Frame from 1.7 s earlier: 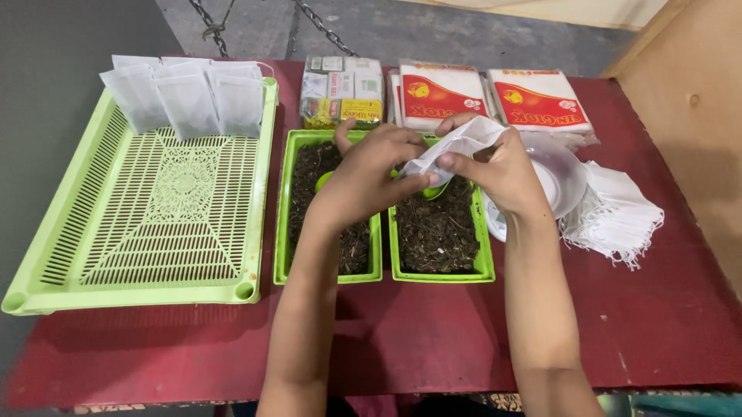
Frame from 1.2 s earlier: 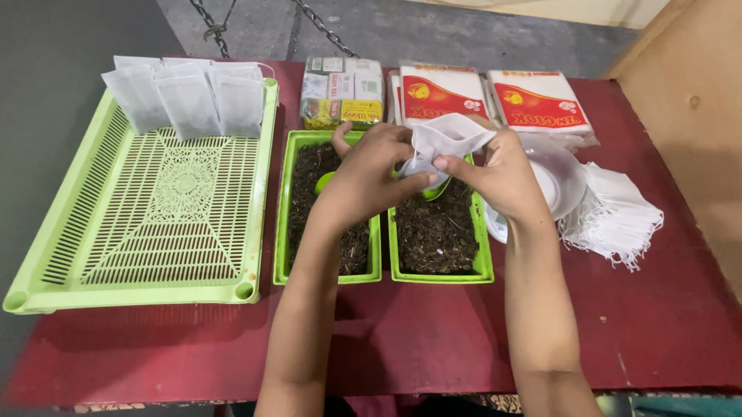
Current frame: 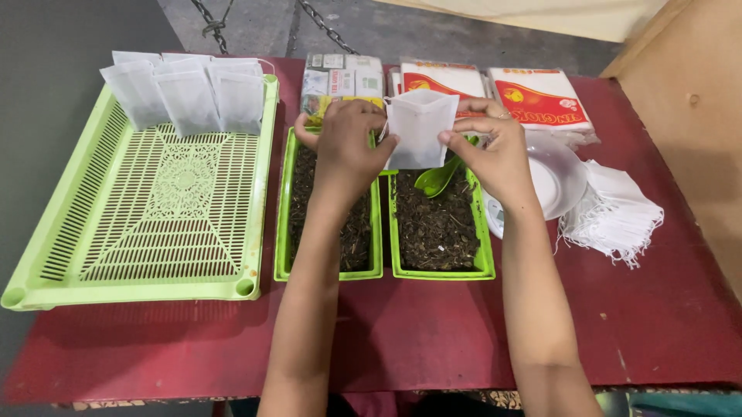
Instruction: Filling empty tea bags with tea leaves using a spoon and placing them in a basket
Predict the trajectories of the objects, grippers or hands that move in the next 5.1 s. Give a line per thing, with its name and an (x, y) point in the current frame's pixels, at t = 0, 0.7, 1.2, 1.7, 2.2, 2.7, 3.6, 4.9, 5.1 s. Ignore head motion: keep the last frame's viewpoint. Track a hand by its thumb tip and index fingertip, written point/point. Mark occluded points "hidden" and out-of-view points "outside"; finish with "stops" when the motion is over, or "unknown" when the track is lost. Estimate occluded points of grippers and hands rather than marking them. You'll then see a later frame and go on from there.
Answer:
white tea bag: (419, 131) (435, 122) (559, 114) (560, 139) (550, 138) (549, 139) (551, 139) (556, 135) (559, 123)
left hand: (392, 135)/(389, 138) (407, 126)/(402, 125) (523, 114)/(518, 111) (525, 132)/(527, 131) (519, 133)/(513, 125) (521, 132)/(511, 117) (534, 133)/(518, 128) (529, 132)/(522, 130) (534, 114)/(526, 111)
right hand: (443, 136)/(446, 136) (464, 128)/(466, 123) (576, 128)/(582, 123) (572, 151)/(573, 152) (572, 153)/(574, 144) (583, 151)/(586, 140) (564, 152)/(570, 142) (563, 146)/(569, 145) (574, 137)/(583, 133)

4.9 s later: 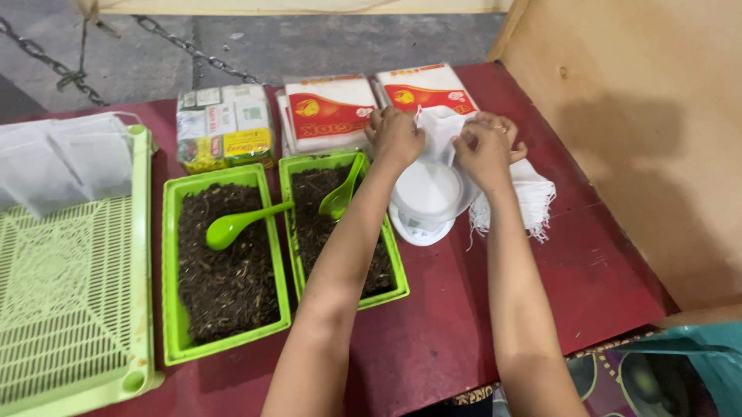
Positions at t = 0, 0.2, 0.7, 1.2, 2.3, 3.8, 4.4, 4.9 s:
white tea bag: (442, 132) (438, 122) (304, 94) (107, 162) outside outside stops
left hand: (420, 132)/(415, 131) (416, 116)/(410, 114) (261, 92)/(265, 95) (51, 168)/(54, 170) outside (478, 155)/(479, 137) (481, 178)/(483, 171) (479, 166)/(483, 149)
right hand: (454, 140)/(460, 137) (456, 132)/(464, 127) (319, 98)/(324, 91) (116, 162)/(120, 163) (21, 190)/(7, 177) (499, 158)/(503, 144) (494, 175)/(496, 163) (505, 151)/(506, 147)

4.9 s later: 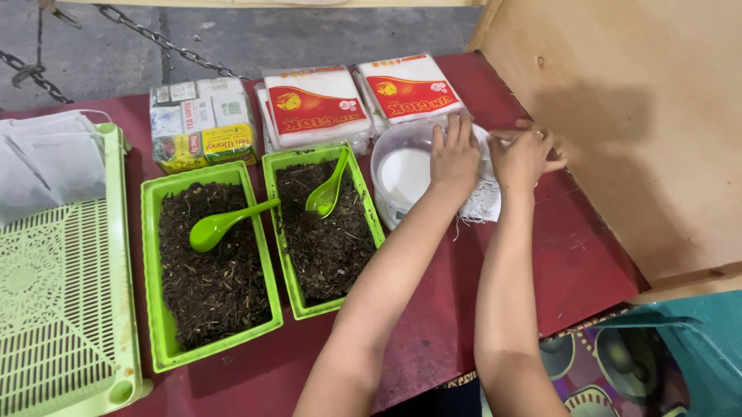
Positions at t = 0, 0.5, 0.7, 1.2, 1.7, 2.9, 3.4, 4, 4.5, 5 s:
white tea bag: (488, 151) (405, 82) (330, 92) (244, 186) (252, 202) (250, 211) (254, 232) (237, 219) stops
left hand: (469, 154)/(472, 137) (409, 103)/(405, 95) (326, 102)/(341, 104) (217, 161)/(225, 184) (203, 185)/(200, 203) (240, 224)/(214, 218) (226, 209)/(226, 209) (216, 208)/(216, 206) (205, 209)/(205, 209) (211, 214)/(208, 214)
right hand: (493, 138)/(494, 135) (424, 100)/(413, 85) (345, 111)/(339, 90) (259, 236)/(216, 153) (263, 186)/(263, 180) (239, 205)/(255, 195) (240, 219)/(248, 213) (252, 206)/(248, 190) (258, 199)/(253, 192) (249, 211)/(243, 181)

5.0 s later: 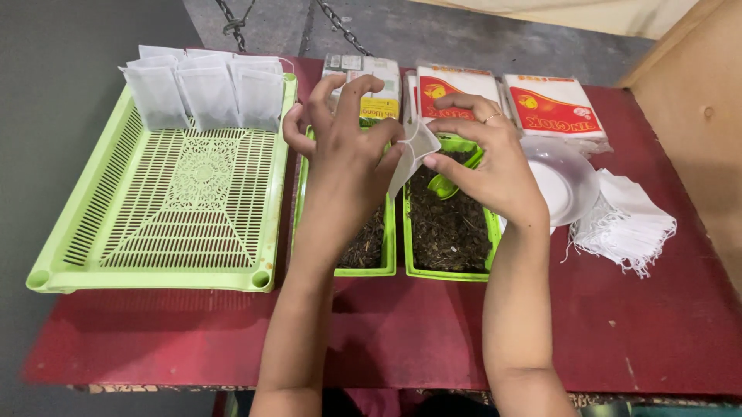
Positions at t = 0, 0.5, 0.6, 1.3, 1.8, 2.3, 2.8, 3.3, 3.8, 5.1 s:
green plastic spoon: (445, 184) (445, 184) (445, 184) (445, 184) (445, 184) (445, 184) (452, 175) (453, 170) (451, 205) (467, 199)
left hand: (399, 148)/(397, 148) (418, 168)/(403, 135) (417, 169)/(415, 135) (446, 188)/(423, 138) (424, 210)/(414, 136) (371, 175)/(375, 154) (369, 174)/(376, 155) (371, 172)/(371, 156) (372, 176)/(373, 158) (369, 186)/(375, 161)
right hand: (424, 156)/(425, 131) (431, 146)/(429, 142) (430, 148)/(426, 143) (435, 147)/(435, 141) (452, 137)/(454, 128) (473, 149)/(478, 112) (483, 149)/(484, 146) (479, 164)/(478, 157) (464, 188)/(465, 179) (486, 175)/(489, 169)

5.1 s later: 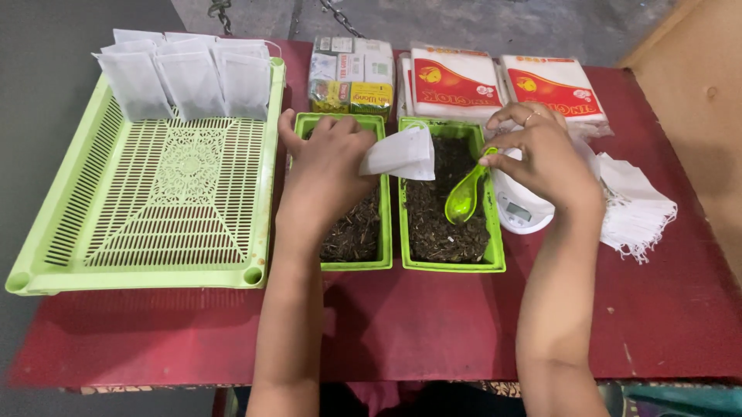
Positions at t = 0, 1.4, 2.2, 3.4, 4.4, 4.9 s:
green plastic spoon: (466, 193) (436, 208) (435, 194) (439, 171) (439, 164) (454, 176)
left hand: (363, 178)/(369, 152) (368, 179)/(368, 154) (369, 178)/(369, 155) (373, 177)/(368, 169) (370, 180)/(367, 159) (369, 181)/(367, 161)
right hand: (484, 164)/(487, 158) (447, 173)/(452, 162) (451, 165)/(458, 159) (445, 141)/(456, 140) (447, 155)/(451, 149) (464, 162)/(468, 153)

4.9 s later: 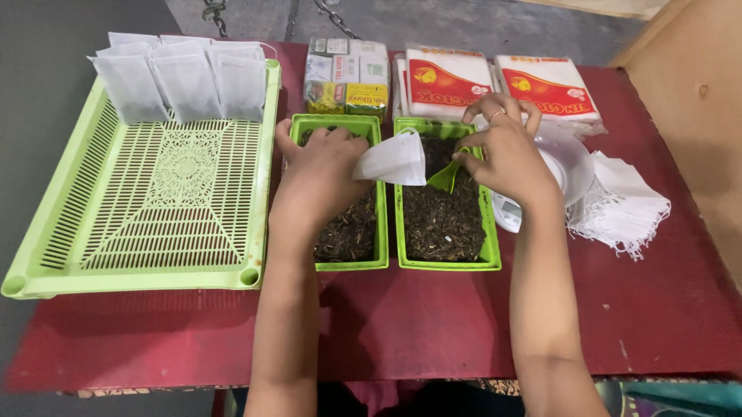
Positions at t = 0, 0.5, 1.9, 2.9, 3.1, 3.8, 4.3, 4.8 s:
white tea bag: (393, 160) (394, 162) (409, 167) (388, 147) (388, 148) (412, 144) (422, 149) (429, 137)
green plastic spoon: (448, 175) (458, 164) (453, 136) (451, 164) (444, 175) (442, 182) stops
left hand: (362, 181)/(360, 161) (364, 180)/(360, 163) (405, 196)/(390, 173) (385, 181)/(364, 167) (388, 180)/(364, 166) (413, 184)/(394, 152) (410, 160)/(410, 154) (398, 162)/(391, 144)
right hand: (457, 161)/(461, 152) (486, 136)/(489, 133) (500, 127)/(502, 124) (475, 137)/(478, 134) (470, 145)/(479, 145) (425, 163)/(433, 158) (440, 151)/(447, 151) (464, 130)/(471, 130)

